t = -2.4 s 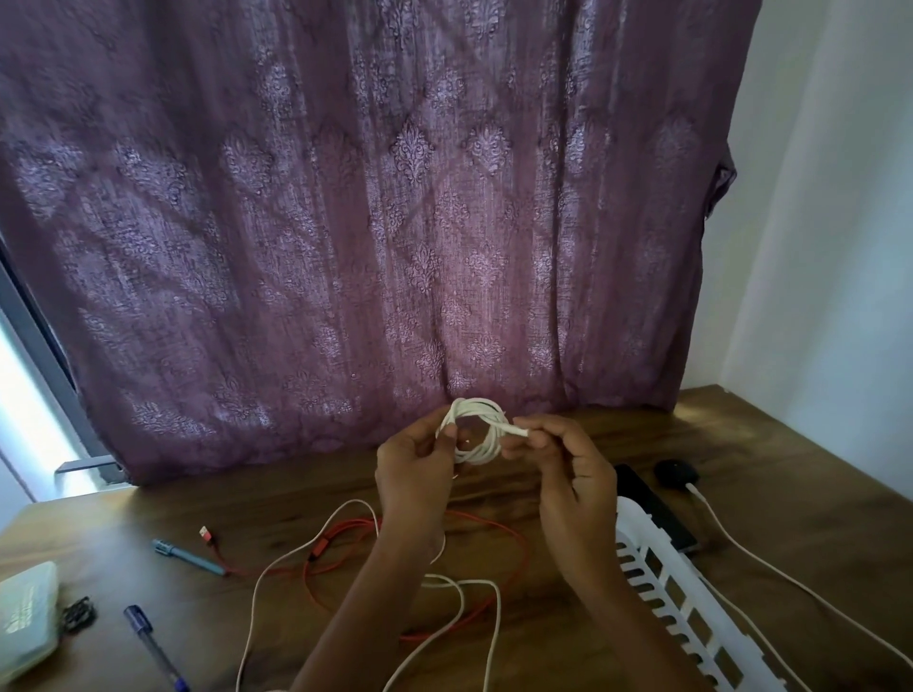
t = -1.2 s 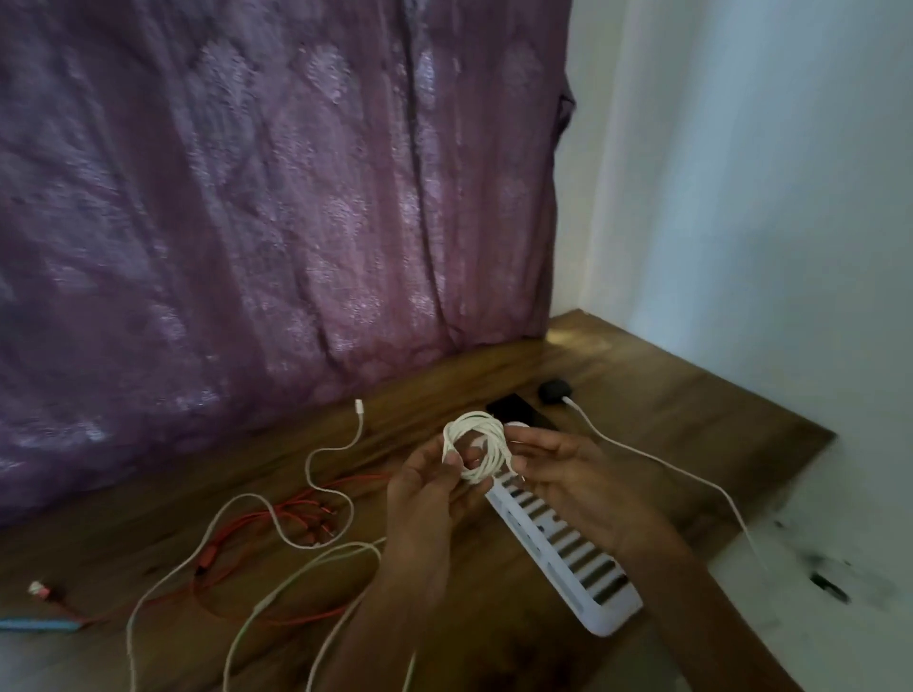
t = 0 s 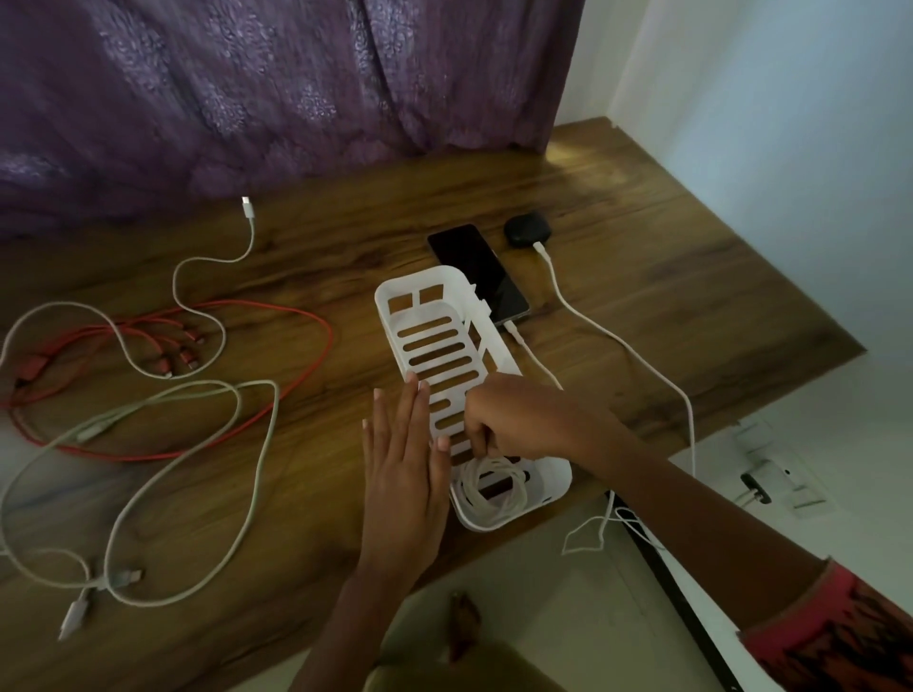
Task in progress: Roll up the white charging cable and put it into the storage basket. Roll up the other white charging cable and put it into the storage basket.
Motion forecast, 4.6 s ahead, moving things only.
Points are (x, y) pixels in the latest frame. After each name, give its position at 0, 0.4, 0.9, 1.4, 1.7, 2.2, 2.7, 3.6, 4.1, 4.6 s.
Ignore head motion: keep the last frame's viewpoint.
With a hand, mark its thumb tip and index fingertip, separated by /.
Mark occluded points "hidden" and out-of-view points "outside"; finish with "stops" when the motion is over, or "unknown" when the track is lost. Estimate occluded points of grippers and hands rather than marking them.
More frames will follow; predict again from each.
off-white charging cable: (150, 482) (150, 482) (150, 482) (150, 482) (126, 470) outside (123, 276) (29, 323) (24, 310) outside
left hand: (439, 435)/(420, 380) (437, 438)/(422, 380) (220, 476)/(220, 401) outside (3, 554)/(25, 510) (39, 359)/outside (28, 335)/(80, 370) outside outside outside
right hand: (479, 441)/(472, 447) (492, 432)/(474, 440) (281, 416)/(270, 392) (87, 524)/(58, 481) (64, 512)/(92, 486) outside (33, 70)/outside outside outside outside

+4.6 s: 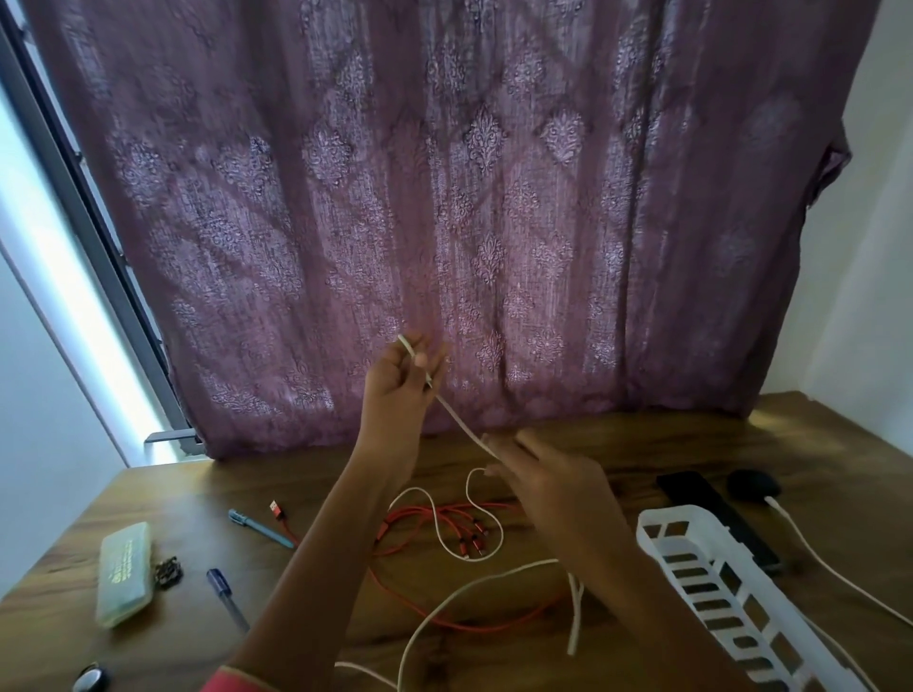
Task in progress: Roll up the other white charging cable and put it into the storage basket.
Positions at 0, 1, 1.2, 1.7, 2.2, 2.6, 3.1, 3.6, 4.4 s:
off-white charging cable: (478, 442) (525, 401) (494, 386) (475, 400) (528, 415) (521, 390) (461, 373) (467, 385) (511, 389)
left hand: (424, 353)/(434, 331) (485, 373)/(518, 380) (455, 354)/(483, 350) (464, 375)/(476, 346) (514, 405)/(537, 429) (488, 359)/(511, 384) (431, 345)/(458, 329) (466, 383)/(485, 362) (478, 372)/(504, 376)
right hand: (485, 472)/(481, 446) (537, 383)/(517, 362) (519, 440)/(516, 397) (527, 472)/(509, 455) (530, 384)/(530, 373) (543, 357)/(518, 343) (521, 430)/(515, 446) (532, 435)/(508, 421) (547, 362)/(533, 350)

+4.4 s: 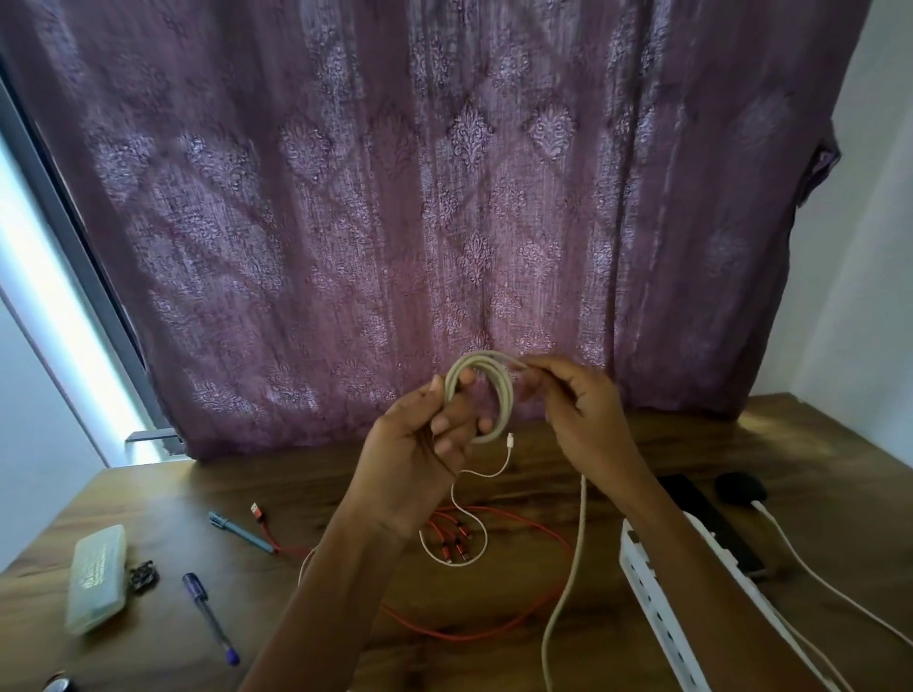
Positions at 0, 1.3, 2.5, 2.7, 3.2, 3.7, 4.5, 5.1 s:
off-white charging cable: (482, 397) (505, 458) (495, 451) (500, 449) (499, 457) (487, 456) (491, 459) (476, 446)
left hand: (451, 378)/(475, 382) (486, 422)/(518, 457) (468, 409)/(474, 426) (485, 427)/(481, 432) (478, 440)/(493, 441) (463, 430)/(478, 427) (464, 440)/(485, 431) (450, 425)/(465, 414)
right hand: (526, 367)/(510, 355) (521, 404)/(503, 399) (500, 425)/(487, 398) (504, 418)/(491, 398) (504, 430)/(497, 422) (504, 425)/(507, 424) (512, 437)/(515, 437) (525, 432)/(525, 430)

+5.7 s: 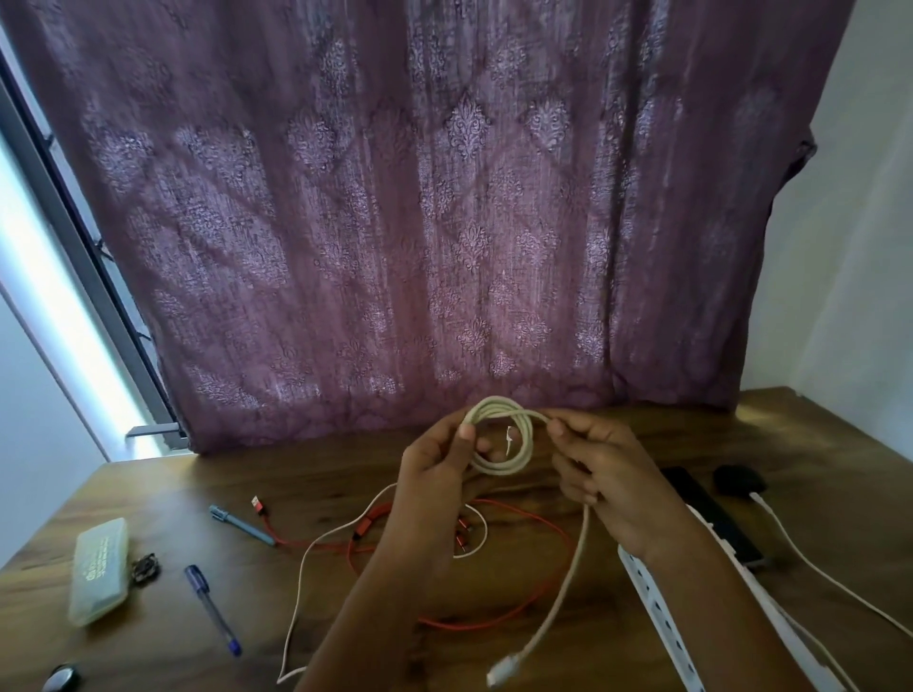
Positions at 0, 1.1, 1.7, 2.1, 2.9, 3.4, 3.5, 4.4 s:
off-white charging cable: (499, 435) (499, 445) (500, 455) (488, 454) (499, 450) (496, 445) (495, 445) (500, 482)
left hand: (475, 427)/(498, 418) (496, 427)/(501, 402) (484, 440)/(498, 416) (470, 423)/(479, 433) (462, 438)/(482, 412) (486, 419)/(487, 400) (482, 418)/(494, 408) (505, 455)/(517, 421)
right hand: (547, 430)/(523, 422) (504, 438)/(504, 418) (512, 451)/(508, 410) (507, 443)/(516, 436) (514, 445)/(510, 456) (535, 409)/(527, 433) (532, 409)/(526, 430) (516, 444)/(503, 449)

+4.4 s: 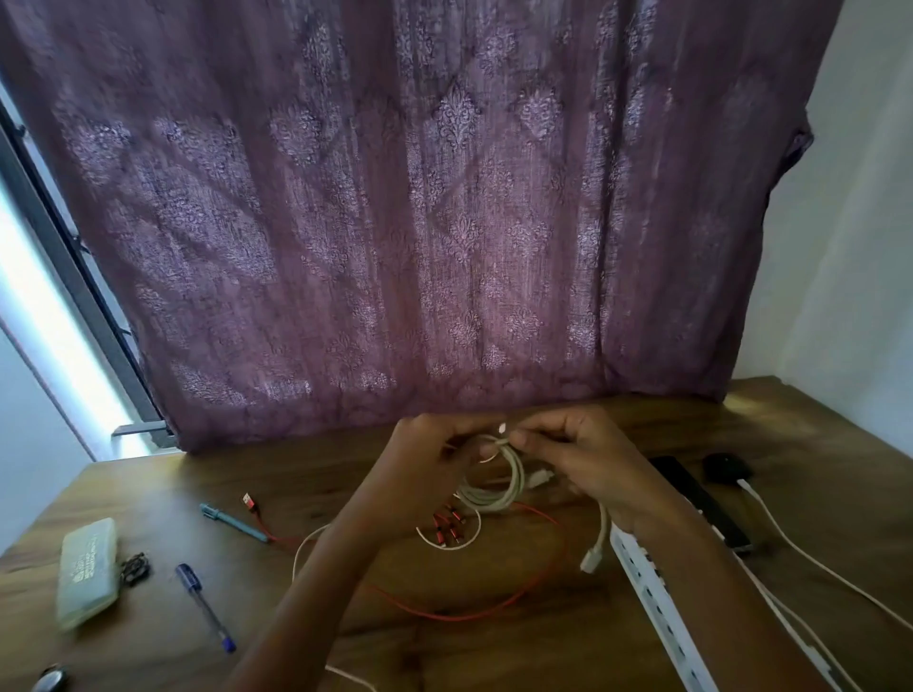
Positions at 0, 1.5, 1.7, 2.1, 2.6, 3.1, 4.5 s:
off-white charging cable: (492, 474) (491, 433) (494, 452) (493, 458) (501, 449) (488, 443) (491, 456)
left hand: (497, 447)/(509, 413) (472, 425)/(474, 405) (468, 459)/(473, 368) (488, 442)/(484, 418) (498, 429)/(505, 427) (471, 426)/(486, 419) (468, 443)/(486, 431)
right hand: (508, 436)/(495, 441) (506, 418)/(502, 391) (502, 430)/(493, 405) (498, 428)/(484, 419) (504, 412)/(494, 399) (505, 419)/(516, 413) (520, 419)/(507, 406)

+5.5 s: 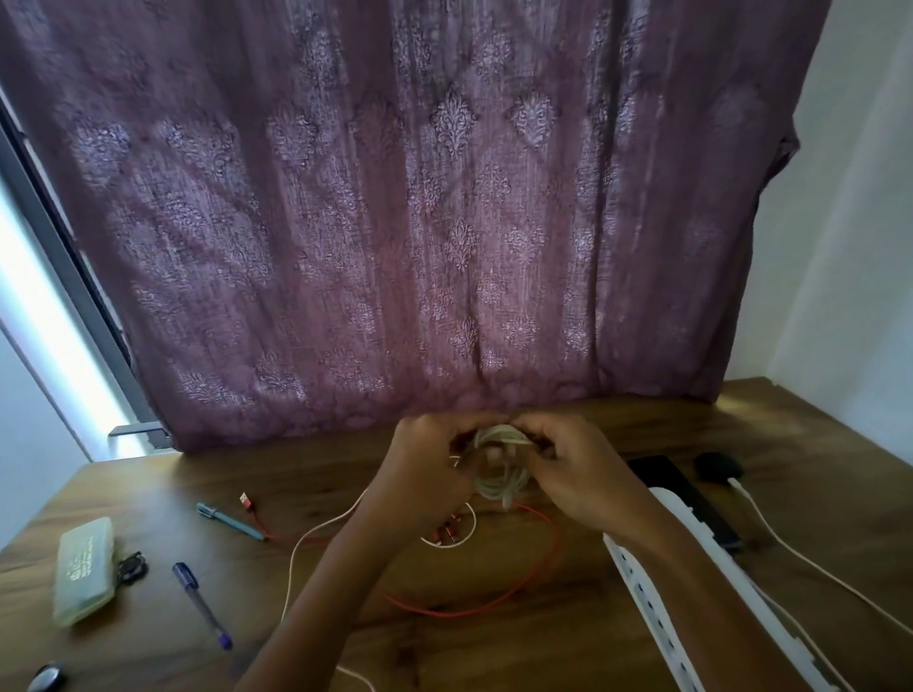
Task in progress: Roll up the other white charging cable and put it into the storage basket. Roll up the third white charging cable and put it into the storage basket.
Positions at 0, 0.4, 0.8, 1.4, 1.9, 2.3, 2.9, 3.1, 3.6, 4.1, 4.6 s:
off-white charging cable: (501, 461) (505, 460) (487, 437) (490, 446) (474, 448) (510, 465) (717, 590) (737, 589) (701, 634) (704, 647) (704, 647)
left hand: (496, 446)/(512, 414) (500, 442)/(513, 422) (486, 430)/(493, 418) (487, 452)/(490, 411) (468, 440)/(471, 417) (499, 458)/(509, 443) (718, 591)/(710, 559) (709, 580)/(695, 550) (669, 582)/(642, 536) (671, 584)/(640, 538) (622, 590)/(592, 534)
right hand: (501, 443)/(481, 442) (514, 432)/(517, 425) (511, 422)/(522, 419) (505, 443)/(513, 455) (525, 431)/(516, 416) (553, 459)/(542, 447) (730, 587)/(741, 581) (736, 569)/(758, 585) (702, 628)/(715, 612) (718, 649)/(714, 624) (723, 646)/(715, 596)

